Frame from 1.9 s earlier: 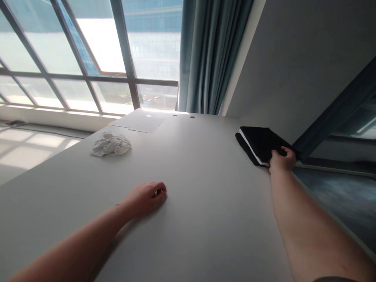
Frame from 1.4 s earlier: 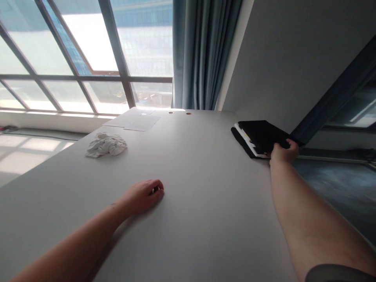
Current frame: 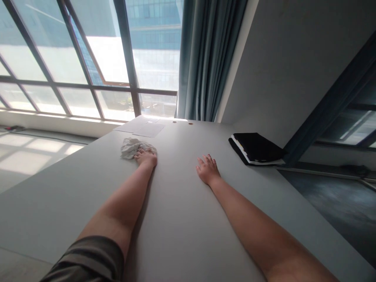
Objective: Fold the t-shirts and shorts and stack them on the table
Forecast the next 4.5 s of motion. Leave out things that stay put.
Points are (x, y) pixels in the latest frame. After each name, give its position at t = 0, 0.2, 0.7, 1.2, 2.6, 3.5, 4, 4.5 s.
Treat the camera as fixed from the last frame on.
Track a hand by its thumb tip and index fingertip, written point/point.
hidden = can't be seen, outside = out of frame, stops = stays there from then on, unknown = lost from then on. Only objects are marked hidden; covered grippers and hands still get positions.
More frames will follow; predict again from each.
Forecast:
white t-shirt: (136, 149) (151, 150) (179, 167) (178, 167) (175, 171) (176, 182) (186, 178) (186, 178)
left hand: (152, 153)/(147, 151) (165, 157)/(161, 154) (177, 164)/(171, 165) (169, 157)/(168, 158) (173, 159)/(175, 159) (183, 178)/(188, 162) (181, 174)/(182, 171) (180, 173)/(182, 169)
right hand: (198, 167)/(199, 158) (186, 173)/(191, 164) (196, 167)/(195, 156) (192, 174)/(190, 173) (175, 205)/(172, 211) (195, 170)/(190, 170) (228, 160)/(226, 157) (215, 165)/(214, 163)

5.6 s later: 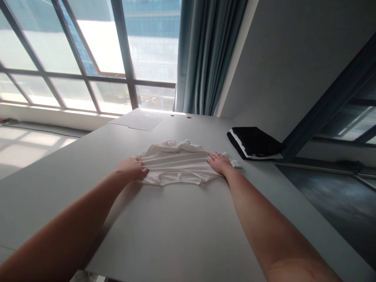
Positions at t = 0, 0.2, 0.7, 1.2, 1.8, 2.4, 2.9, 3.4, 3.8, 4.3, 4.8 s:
white t-shirt: (179, 164) (177, 164) (179, 164) (181, 164) (184, 169) (188, 171) (184, 169) (187, 168) (186, 168) (180, 170) (177, 184)
left hand: (147, 169)/(141, 169) (134, 167)/(129, 163) (166, 176)/(166, 165) (165, 179)/(167, 166) (177, 187)/(182, 180) (146, 160)/(146, 159) (134, 154)/(134, 151) (162, 172)/(163, 162) (161, 172)/(161, 162) (156, 168)/(156, 168) (164, 194)/(157, 198)
right hand: (207, 160)/(209, 153) (211, 158)/(214, 153) (195, 164)/(194, 158) (198, 162)/(201, 156) (198, 162)/(198, 163) (226, 159)/(226, 158) (228, 160)/(230, 158) (218, 159)/(220, 155) (212, 156)/(214, 151) (183, 174)/(181, 165) (183, 177)/(180, 174)

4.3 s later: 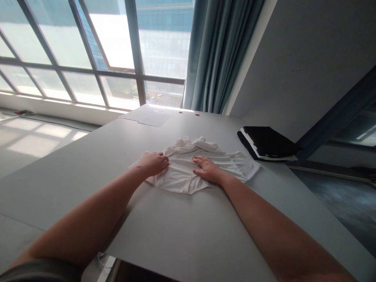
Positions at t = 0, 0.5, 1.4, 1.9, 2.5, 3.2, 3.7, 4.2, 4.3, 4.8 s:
white t-shirt: (191, 166) (189, 179) (191, 198) (189, 196) (184, 196) (167, 185) (182, 160) (201, 197) (199, 198) (182, 218)
left hand: (168, 163)/(167, 163) (178, 188)/(171, 192) (177, 172)/(180, 161) (167, 161)/(163, 155) (163, 158)/(165, 154) (147, 153)/(146, 148) (151, 156)/(148, 156) (197, 207)/(200, 212) (194, 187)/(199, 190) (165, 159)/(167, 157)
right hand: (194, 171)/(192, 162) (195, 173)/(191, 171) (206, 158)/(204, 157) (217, 152)/(217, 155) (187, 181)/(185, 173) (156, 224)/(156, 213) (209, 167)/(209, 166) (215, 158)/(215, 156) (209, 161)/(210, 156) (185, 189)/(174, 183)

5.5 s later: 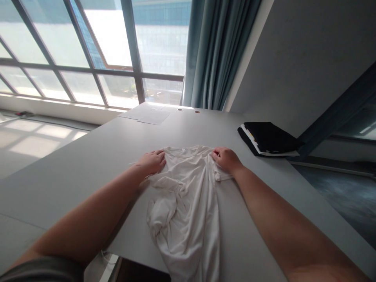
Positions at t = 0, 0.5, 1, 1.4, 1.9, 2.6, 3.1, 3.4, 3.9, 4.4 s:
white t-shirt: (187, 202) (186, 199) (186, 200) (188, 197) (189, 198) (192, 180) (191, 177) (194, 176) (194, 170) (191, 166)
left hand: (165, 161)/(166, 156) (164, 163)/(159, 161) (163, 157)/(159, 151) (159, 157)/(152, 152) (151, 152)/(145, 148) (155, 142)/(150, 138) (178, 137)/(174, 136) (178, 136)/(175, 132) (183, 144)/(180, 145) (166, 190)/(168, 186)
right hand: (213, 154)/(213, 155) (222, 157)/(222, 157) (215, 157)/(217, 155) (220, 154)/(222, 150) (217, 156)/(222, 157) (216, 147)/(221, 143) (201, 139)/(202, 137) (202, 138)/(204, 134) (206, 142)/(205, 140) (212, 219)/(209, 217)

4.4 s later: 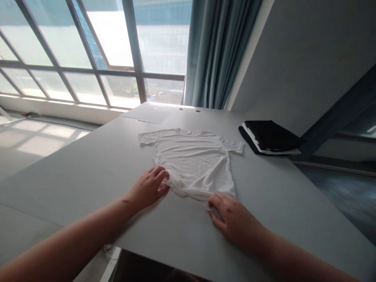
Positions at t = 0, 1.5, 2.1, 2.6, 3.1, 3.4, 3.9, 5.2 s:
white t-shirt: (192, 163) (190, 192) (188, 193) (187, 193) (185, 183) (187, 183) (188, 182) (191, 184)
left hand: (167, 186)/(169, 182) (101, 241)/(88, 256) (151, 223)/(159, 201) (157, 160)/(156, 152) (145, 139)/(143, 138) (139, 131)/(137, 136) (144, 137)/(140, 137) (168, 132)/(170, 126)
right hand: (212, 214)/(208, 212) (231, 236)/(232, 237) (215, 212)/(205, 195) (214, 159)/(213, 151) (233, 148)/(233, 147) (240, 146)/(243, 147) (243, 146)/(244, 147) (237, 148)/(244, 145)

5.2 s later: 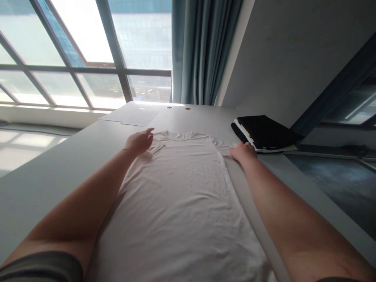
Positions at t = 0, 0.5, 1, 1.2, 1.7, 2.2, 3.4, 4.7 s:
white t-shirt: (183, 196) (183, 195) (183, 195) (183, 195) (183, 195) (182, 194) (182, 194) (176, 183)
left hand: (152, 138)/(154, 131) (160, 152)/(157, 144) (159, 151)/(154, 149) (157, 149)/(154, 149) (163, 150)/(162, 145) (163, 150)/(162, 144) (160, 149)/(158, 140) (87, 262)/(96, 235)
right hand: (231, 149)/(238, 144) (235, 143)/(237, 141) (232, 145)/(233, 141) (231, 147)/(233, 143) (227, 135)/(226, 139) (200, 154)/(196, 146) (201, 152)/(200, 144) (138, 139)/(143, 136)

